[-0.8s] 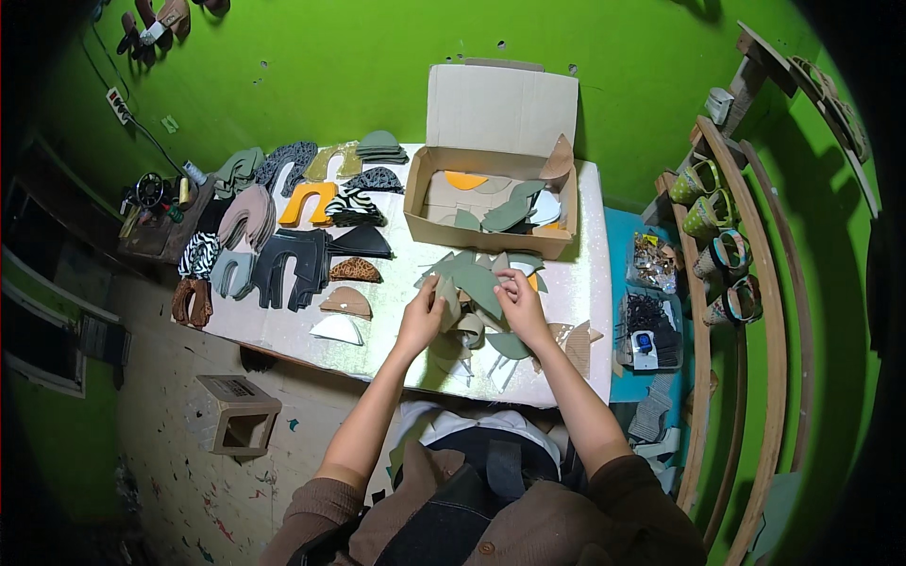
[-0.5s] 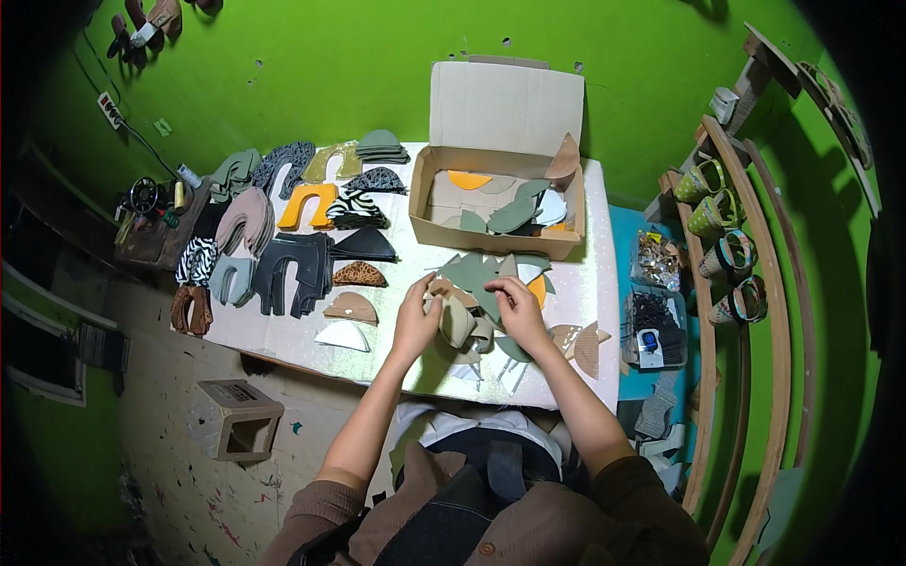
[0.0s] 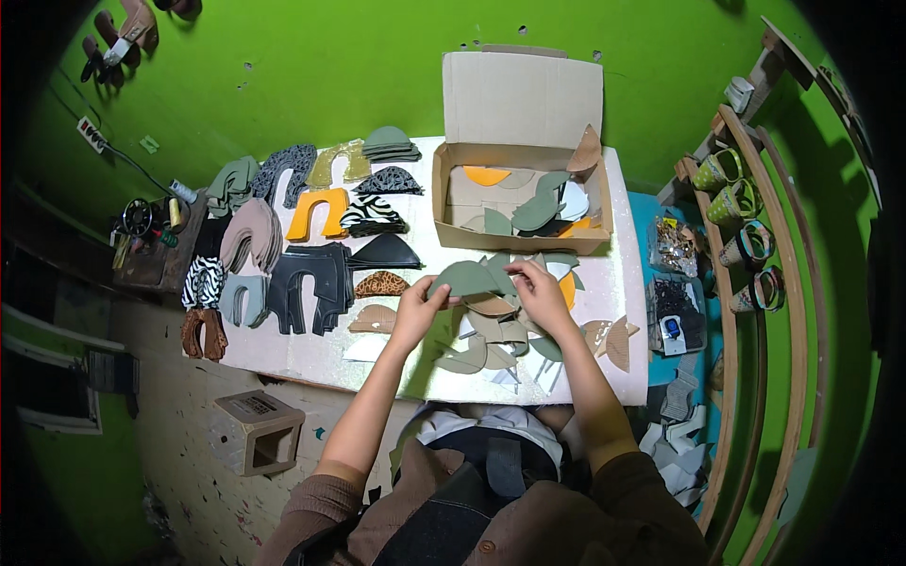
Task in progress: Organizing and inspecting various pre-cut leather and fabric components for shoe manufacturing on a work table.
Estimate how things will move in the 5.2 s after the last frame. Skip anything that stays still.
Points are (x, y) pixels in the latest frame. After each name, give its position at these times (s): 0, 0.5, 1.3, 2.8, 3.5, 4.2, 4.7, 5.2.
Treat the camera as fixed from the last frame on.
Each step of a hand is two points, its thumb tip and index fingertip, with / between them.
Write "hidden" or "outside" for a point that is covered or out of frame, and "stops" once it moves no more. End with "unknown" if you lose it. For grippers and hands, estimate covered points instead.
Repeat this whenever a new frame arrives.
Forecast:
stack of green half-moon leather pieces: (464, 279) (485, 282) (524, 301) (512, 310) (515, 318) (508, 312) (493, 303) (404, 284)
left hand: (451, 289)/(454, 285) (469, 291)/(476, 282) (494, 304)/(503, 301) (491, 317)/(503, 315) (487, 313)/(498, 313) (482, 303)/(497, 306) (468, 288)/(479, 291) (367, 253)/(403, 248)
right hand: (516, 285)/(507, 278) (525, 323)/(533, 294) (551, 293)/(542, 283) (522, 302)/(519, 293) (521, 307)/(520, 297) (513, 308)/(509, 293) (495, 296)/(484, 282) (414, 277)/(413, 266)

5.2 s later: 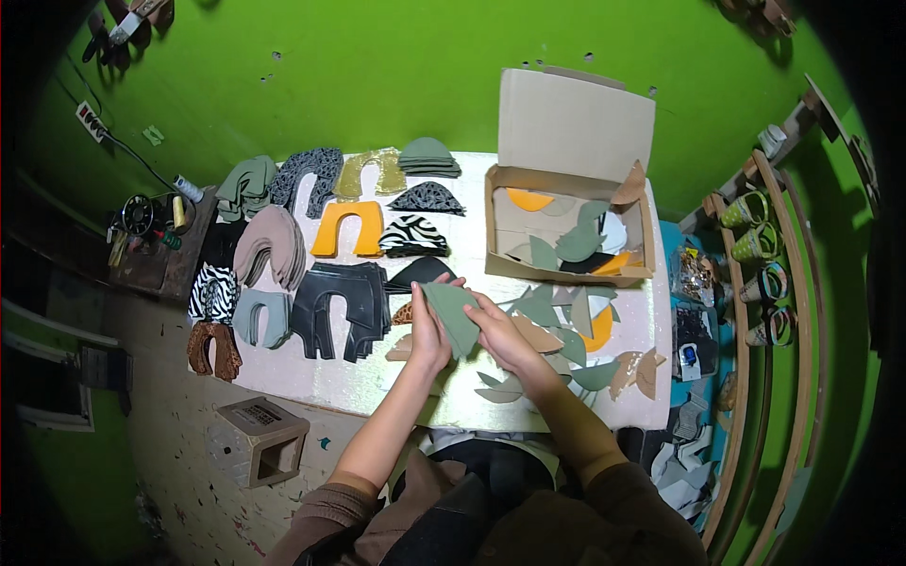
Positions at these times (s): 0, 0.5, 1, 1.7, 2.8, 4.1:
stack of green half-moon leather pieces: (452, 316) (415, 259) (419, 177) (427, 150) stops
bunch of black, green and white half-moon pieces: (589, 238) (589, 238) (589, 238) (589, 238) (602, 225) (617, 229)
left hand: (413, 281)/(448, 276) (378, 230)/(398, 229) (409, 180)/(403, 165) (428, 180)/(431, 167) (598, 244)/(596, 239) (600, 239)/(602, 203)
right hand: (463, 308)/(457, 294) (434, 274)/(434, 257) (437, 179)/(437, 169) (452, 184)/(444, 172) (598, 236)/(603, 228) (621, 239)/(618, 224)

